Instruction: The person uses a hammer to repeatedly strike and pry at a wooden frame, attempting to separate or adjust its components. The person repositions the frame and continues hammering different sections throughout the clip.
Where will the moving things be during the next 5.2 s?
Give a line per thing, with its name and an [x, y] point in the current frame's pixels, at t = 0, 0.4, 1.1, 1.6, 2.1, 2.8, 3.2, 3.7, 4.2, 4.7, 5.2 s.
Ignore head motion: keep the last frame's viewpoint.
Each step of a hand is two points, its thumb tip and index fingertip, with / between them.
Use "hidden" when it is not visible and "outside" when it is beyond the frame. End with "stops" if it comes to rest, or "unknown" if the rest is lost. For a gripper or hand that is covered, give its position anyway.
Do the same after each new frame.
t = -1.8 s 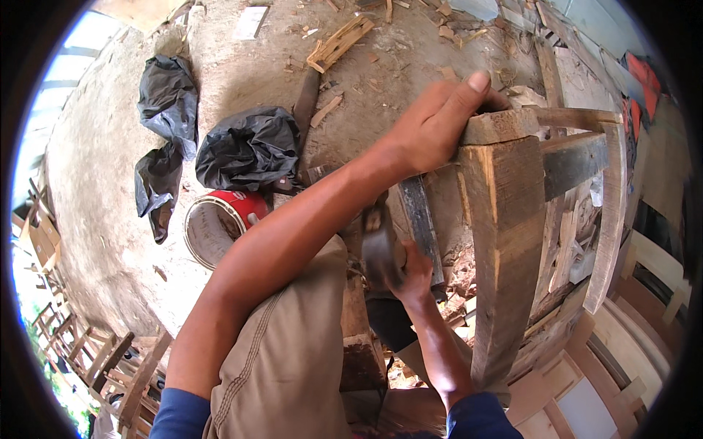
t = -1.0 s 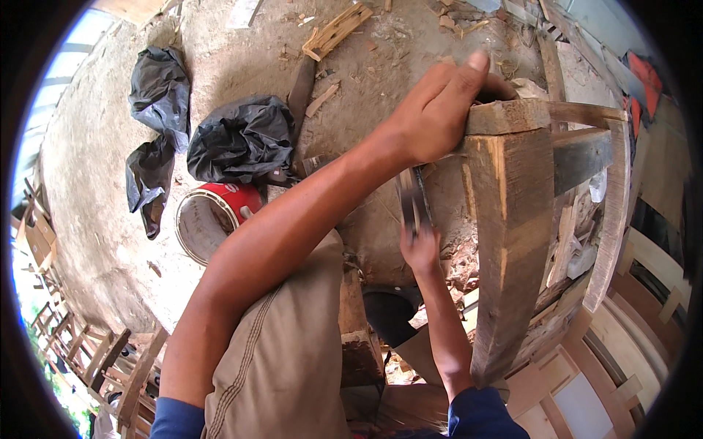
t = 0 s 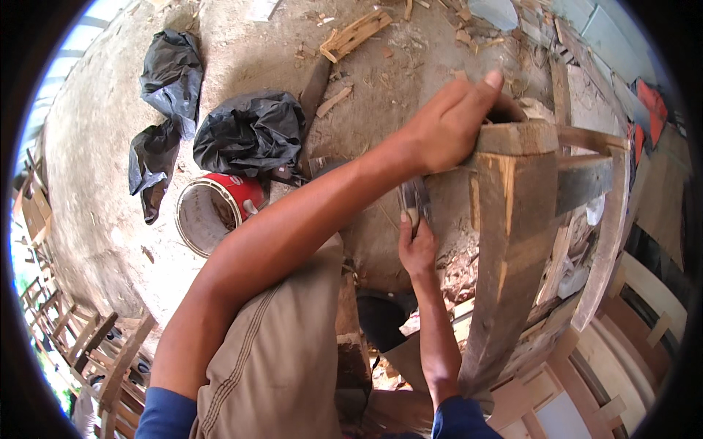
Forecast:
claw hammer with wooden handle: [412, 211] [429, 221] [442, 222] [422, 212] [417, 232] [377, 242] [379, 234] [382, 235] [384, 236] [387, 234] [389, 231]
left hand: [500, 74]/[518, 126] [501, 76]/[516, 126] [497, 78]/[515, 128] [491, 73]/[512, 128] [270, 121]/[265, 122] [260, 125]/[268, 122] [258, 130]/[258, 130] [254, 124]/[253, 124] [255, 130]/[255, 122] [260, 136]/[272, 121] [254, 133]/[262, 119]
right hand: [404, 226]/[409, 220] [416, 221]/[415, 220] [419, 226]/[415, 222] [414, 219]/[413, 216] [403, 246]/[401, 262] [359, 262]/[364, 263] [363, 253]/[368, 254] [365, 249]/[368, 252] [368, 249]/[368, 257] [371, 243]/[370, 256] [372, 240]/[374, 255]

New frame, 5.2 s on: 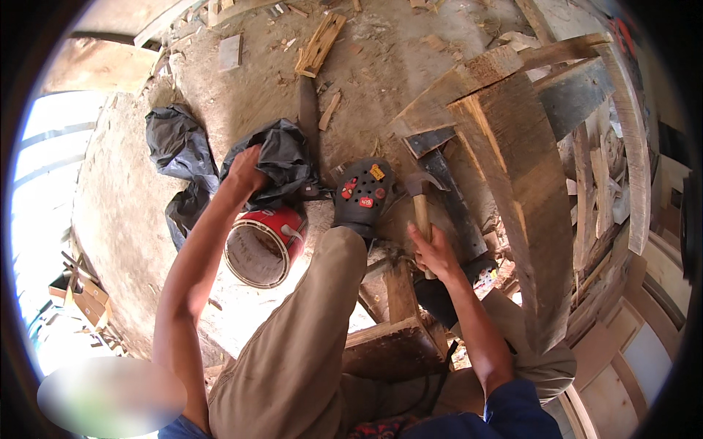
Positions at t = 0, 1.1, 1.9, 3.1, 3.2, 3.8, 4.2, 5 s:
claw hammer with wooden handle: [422, 211] [460, 211] [466, 202] [464, 179] [468, 181] [471, 188] [458, 179] [439, 172]
left hand: [267, 168]/[269, 154] [426, 152]/[428, 145] [418, 148]/[426, 134] [416, 152]/[418, 141] [413, 153]/[414, 142] [404, 51]/[455, 67] [411, 50]/[451, 72] [413, 51]/[452, 73]
right hand: [408, 225]/[416, 239] [451, 224]/[450, 241] [455, 214]/[451, 231] [460, 185]/[449, 206] [462, 187]/[450, 207] [463, 190]/[448, 208] [454, 191]/[443, 208] [434, 189]/[431, 205]

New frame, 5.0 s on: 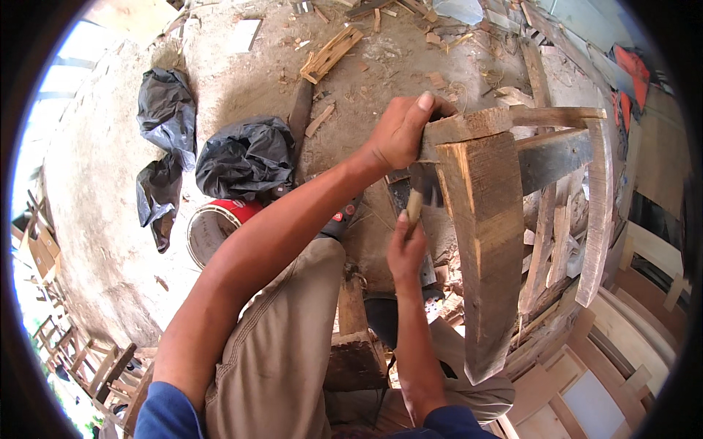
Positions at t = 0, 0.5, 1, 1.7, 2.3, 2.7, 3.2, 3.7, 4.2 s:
claw hammer with wooden handle: [414, 204] [418, 204] [430, 208] [434, 208] [421, 205] [430, 220] [419, 205] [419, 198] [432, 202]
left hand: [430, 93]/[455, 120] [428, 93]/[453, 120] [429, 102]/[451, 119] [423, 108]/[447, 117] [425, 109]/[446, 112] [423, 106]/[445, 111] [424, 108]/[447, 113] [421, 103]/[445, 114] [419, 104]/[444, 113]
right hand: [406, 219]/[399, 232] [413, 219]/[407, 232] [418, 222]/[411, 235] [428, 220]/[416, 235] [423, 216]/[415, 230] [413, 219]/[408, 228] [417, 212]/[409, 227] [421, 217]/[414, 226] [427, 217]/[419, 232]

